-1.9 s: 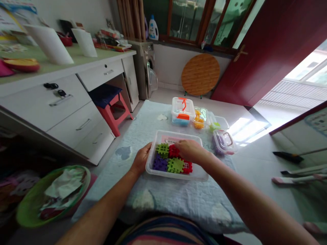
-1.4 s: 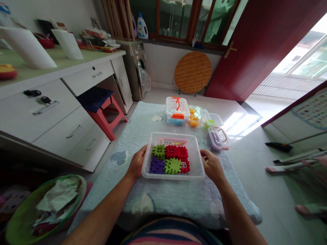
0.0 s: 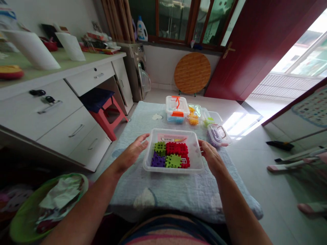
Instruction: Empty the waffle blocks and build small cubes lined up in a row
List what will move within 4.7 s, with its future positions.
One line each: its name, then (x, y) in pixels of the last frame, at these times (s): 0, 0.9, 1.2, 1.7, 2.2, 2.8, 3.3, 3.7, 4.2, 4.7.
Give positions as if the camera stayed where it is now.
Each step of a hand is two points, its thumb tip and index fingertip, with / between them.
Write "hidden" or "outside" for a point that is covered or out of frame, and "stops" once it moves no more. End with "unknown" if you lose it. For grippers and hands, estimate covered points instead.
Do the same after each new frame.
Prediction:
large clear plastic bin: (173, 151) (175, 149) (177, 150) (179, 150) (199, 149) (190, 138) (182, 142) (188, 136) (194, 126) (160, 119)
red, green and purple waffle blocks: (170, 155) (173, 152) (174, 152) (175, 149) (196, 153) (188, 140) (176, 148) (171, 157) stops
left hand: (147, 142)/(151, 135) (150, 146)/(147, 134) (154, 152)/(153, 142) (160, 153)/(157, 136) (186, 183)/(181, 168) (179, 172)/(175, 164) (164, 144)/(169, 140) (162, 145)/(161, 140) (162, 138)/(163, 131) (147, 138)/(142, 125)
right hand: (202, 144)/(194, 144) (200, 135)/(196, 129) (211, 140)/(201, 132) (204, 144)/(195, 143) (219, 144)/(207, 140) (220, 147)/(201, 143) unknown

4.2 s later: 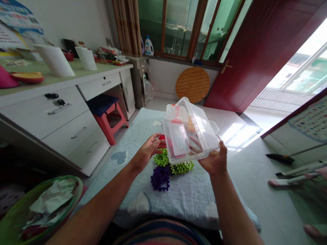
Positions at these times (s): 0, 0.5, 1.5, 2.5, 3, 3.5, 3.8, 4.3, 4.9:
large clear plastic bin: (190, 132) (160, 125) (150, 111) (147, 106) stops
clear box with orange latches: (176, 116) (176, 116) (176, 116) (176, 116) (176, 116) (172, 121) (171, 122) (170, 122) (165, 130)
clear lid with orange handle: (176, 111) (176, 111) (176, 111) (176, 111) (176, 111) (172, 115) (171, 117) (169, 116) (165, 126)
blue and orange waffle blocks: (175, 125) (175, 125) (175, 125) (175, 125) (175, 124) (169, 128) (169, 128) (169, 128) (164, 134)
left hand: (161, 142)/(162, 136) (146, 142)/(142, 129) (149, 114)/(146, 108) (158, 113)/(155, 107) (170, 118)/(168, 118) (160, 119)/(158, 118) (159, 120)/(154, 122) (161, 123)/(159, 124) (145, 128)/(148, 125)
right hand: (221, 141)/(202, 133) (197, 142)/(189, 139) (186, 152)/(184, 148) (187, 152)/(185, 148) (187, 153)/(184, 148) (187, 152)/(185, 148) (190, 146)/(188, 141) (184, 135)/(183, 133) (180, 125)/(181, 128)

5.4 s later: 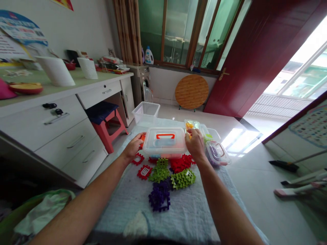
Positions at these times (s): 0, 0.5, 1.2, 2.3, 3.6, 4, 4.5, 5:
clear box with orange latches: (165, 146) (165, 145) (166, 144) (169, 145) (174, 157) (176, 148) (174, 141) (161, 129)
clear lid with orange handle: (165, 139) (165, 138) (166, 135) (170, 139) (214, 167) (211, 165) (213, 165) (212, 162)
blue and orange waffle blocks: (164, 150) (164, 152) (166, 150) (169, 153) (171, 157) (175, 164) (173, 188) (173, 188)
left hand: (144, 142)/(148, 135) (149, 152)/(149, 134) (155, 150)/(147, 131) (158, 155)/(152, 131) (157, 158)/(151, 152) (157, 152)/(153, 152) (158, 153)/(157, 152) (144, 138)/(141, 137)
right hand: (187, 135)/(186, 133) (172, 136)/(171, 137) (185, 139)/(185, 139) (173, 145)/(171, 144) (209, 163)/(211, 160) stops

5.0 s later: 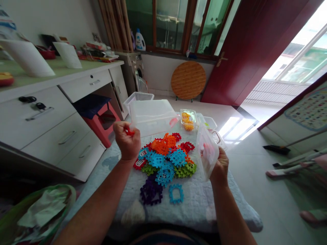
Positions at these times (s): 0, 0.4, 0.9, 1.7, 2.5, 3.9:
clear box with orange latches: (152, 118) (160, 135) (161, 150) (160, 152) (167, 148) (163, 107)
clear lid with orange handle: (207, 150) (208, 137) (159, 142) (160, 145) (167, 143) (164, 102)
left hand: (135, 129)/(130, 128) (138, 136)/(133, 129) (142, 136)/(144, 134) (142, 136)/(144, 138) (147, 145)/(145, 137) (167, 111)/(165, 113)
right hand: (207, 151)/(209, 149) (215, 142)/(219, 140) (169, 135)/(165, 140) (169, 142)/(165, 139) (186, 149)/(192, 133) (191, 147)/(190, 142)

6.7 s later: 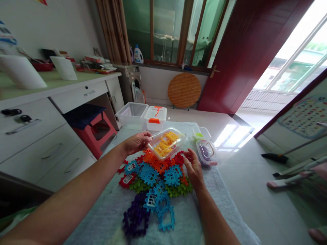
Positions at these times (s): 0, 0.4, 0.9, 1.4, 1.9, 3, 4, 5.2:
clear clamshell container: (167, 143) (162, 158) (161, 158) (161, 161) (160, 165) (163, 163) (159, 162) (153, 141)
yellow waffle blocks: (166, 144) (162, 162) (162, 159) (159, 162) (160, 167) (158, 168) stops
left hand: (153, 142)/(151, 137) (142, 149)/(144, 144) (152, 174)/(141, 145) (152, 178)/(146, 146) (153, 166)/(154, 151) (144, 161)/(144, 144) (137, 156)/(144, 153) (145, 148)/(147, 141)
right hand: (185, 159)/(186, 150) (181, 160)/(182, 154) (179, 162)/(181, 154) (182, 161)/(183, 160) (181, 161)/(184, 160) (185, 163)/(188, 163) (186, 147)/(186, 147) (165, 156)/(170, 158)

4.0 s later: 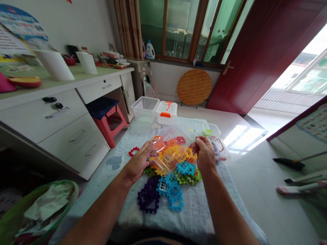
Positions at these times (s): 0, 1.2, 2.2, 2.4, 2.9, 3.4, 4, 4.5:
clear clamshell container: (173, 150) (169, 131) (184, 120) (183, 119) stops
small clear lidded box of purple pieces: (220, 149) (220, 149) (220, 149) (220, 149) (220, 149) (218, 148) (215, 148) (207, 143)
left hand: (153, 143)/(157, 142) (161, 136)/(161, 131) (140, 142)/(140, 140) (140, 142)/(140, 140) (140, 142)/(140, 140) (140, 143)/(140, 141) (140, 143)/(140, 141) (137, 139)/(136, 137)
right hand: (197, 140)/(197, 140) (178, 145)/(182, 148) (186, 123)/(190, 124) (185, 121)/(190, 121) (187, 117)/(190, 119) (202, 128)/(202, 124) (216, 138)/(219, 138) (210, 135)/(207, 136)

